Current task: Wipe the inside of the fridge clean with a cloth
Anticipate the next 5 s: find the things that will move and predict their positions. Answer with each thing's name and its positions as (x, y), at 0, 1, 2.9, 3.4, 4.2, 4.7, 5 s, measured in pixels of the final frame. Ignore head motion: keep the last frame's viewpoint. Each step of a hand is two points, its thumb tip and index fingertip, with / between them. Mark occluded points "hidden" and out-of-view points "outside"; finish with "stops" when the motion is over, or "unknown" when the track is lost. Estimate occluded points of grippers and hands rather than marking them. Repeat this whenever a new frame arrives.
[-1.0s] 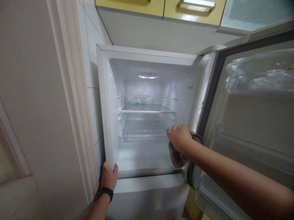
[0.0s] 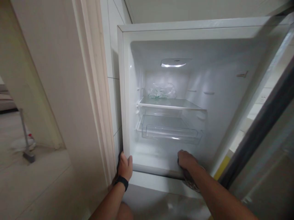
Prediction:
brown and cream patterned cloth: (189, 175) (163, 164) (136, 162) (177, 164) (145, 161) (153, 166) (164, 167)
right hand: (182, 160)/(180, 156) (163, 157)/(161, 152) (136, 163)/(135, 154) (184, 153)/(182, 153) (145, 157)/(142, 150) (158, 166)/(155, 156) (170, 166)/(167, 155)

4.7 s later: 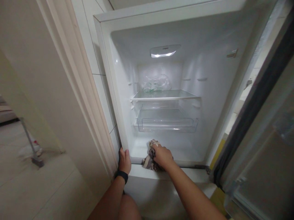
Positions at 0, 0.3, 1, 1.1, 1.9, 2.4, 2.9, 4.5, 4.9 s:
brown and cream patterned cloth: (153, 158) (164, 157) (166, 158) (166, 158) (165, 156) (176, 156) (170, 148) hidden hidden
left hand: (126, 150)/(124, 146) (126, 150)/(123, 145) (126, 150)/(123, 146) (126, 150)/(123, 145) (126, 150)/(123, 146) (126, 150)/(124, 145) (126, 150)/(123, 146) (127, 154)/(123, 152) (126, 153)/(123, 152)
right hand: (158, 157)/(154, 148) (169, 156)/(166, 146) (169, 157)/(168, 147) (169, 157)/(168, 147) (162, 160)/(165, 147) (175, 148)/(179, 143) (166, 146)/(163, 142) unknown

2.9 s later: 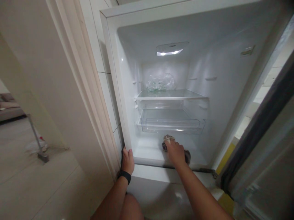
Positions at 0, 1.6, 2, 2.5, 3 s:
brown and cream patterned cloth: (175, 150) hidden hidden (143, 144) (154, 152)
left hand: (129, 150)/(126, 145) (129, 154)/(125, 151) (128, 153)/(125, 151) (129, 151)/(128, 148) unknown

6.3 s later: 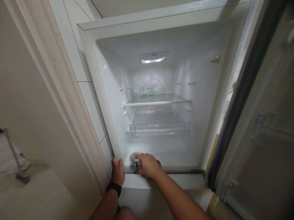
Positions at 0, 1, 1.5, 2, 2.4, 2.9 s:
brown and cream patterned cloth: (139, 162) (171, 177) (170, 198) outside outside outside
left hand: (119, 159)/(117, 155) (120, 160)/(118, 154) (146, 201)/(149, 192) outside/(177, 207) (163, 219)/(169, 199) outside/(156, 208)
right hand: (139, 170)/(136, 159) (167, 170)/(166, 160) unknown

